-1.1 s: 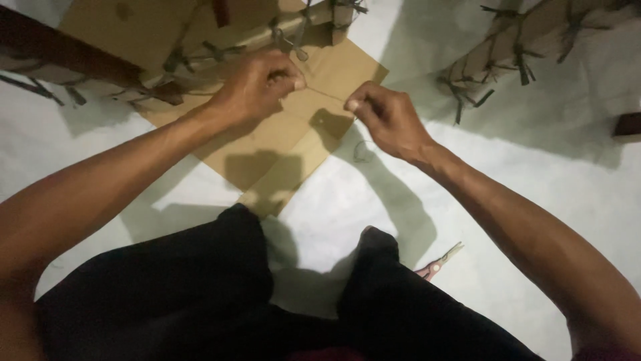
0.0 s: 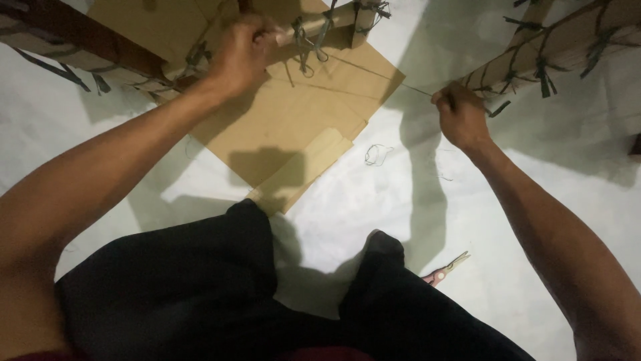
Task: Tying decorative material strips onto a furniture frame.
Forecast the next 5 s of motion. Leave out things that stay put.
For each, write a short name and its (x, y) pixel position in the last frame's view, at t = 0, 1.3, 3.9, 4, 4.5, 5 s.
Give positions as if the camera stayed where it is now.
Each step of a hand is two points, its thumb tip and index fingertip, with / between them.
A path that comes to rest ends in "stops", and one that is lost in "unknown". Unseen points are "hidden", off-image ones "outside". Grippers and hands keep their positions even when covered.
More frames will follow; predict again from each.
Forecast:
thin dark raffia strip: (359, 67) (360, 80) outside outside outside (390, 0)
left hand: (277, 39)/(281, 34) (343, 72)/(338, 78) (336, 17)/outside (354, 5)/(357, 13) (361, 21)/(366, 20) (374, 34)/(373, 36)
right hand: (440, 99)/(436, 102) (377, 95)/(371, 102) (421, 19)/(420, 19) (423, 17)/(422, 20) (408, 20)/(412, 20) (408, 13)/(408, 4)

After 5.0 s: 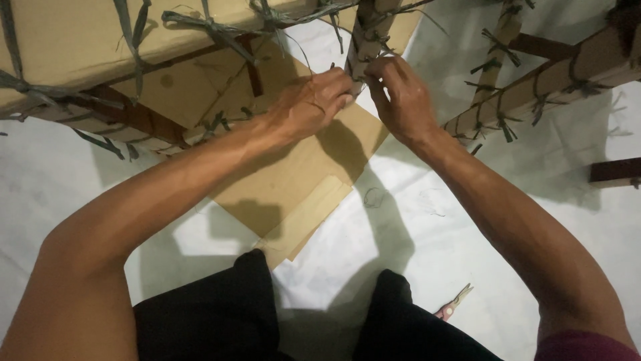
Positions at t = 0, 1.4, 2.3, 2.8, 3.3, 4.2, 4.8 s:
thin dark raffia strip: (358, 68) (367, 57) (364, 60) (368, 50) (367, 60) (363, 63) (383, 59)
left hand: (348, 93)/(347, 95) (346, 63)/(371, 46) (359, 56)/(352, 61) (309, 73)/(324, 70) (322, 57)/(333, 42) (339, 46)/(349, 52) (371, 62)/(365, 61)
right hand: (373, 76)/(372, 70) (369, 74)/(360, 69) (374, 66)/(378, 65) (398, 57)/(403, 64) (372, 67)/(393, 46) (379, 60)/(383, 66) (387, 63)/(389, 75)

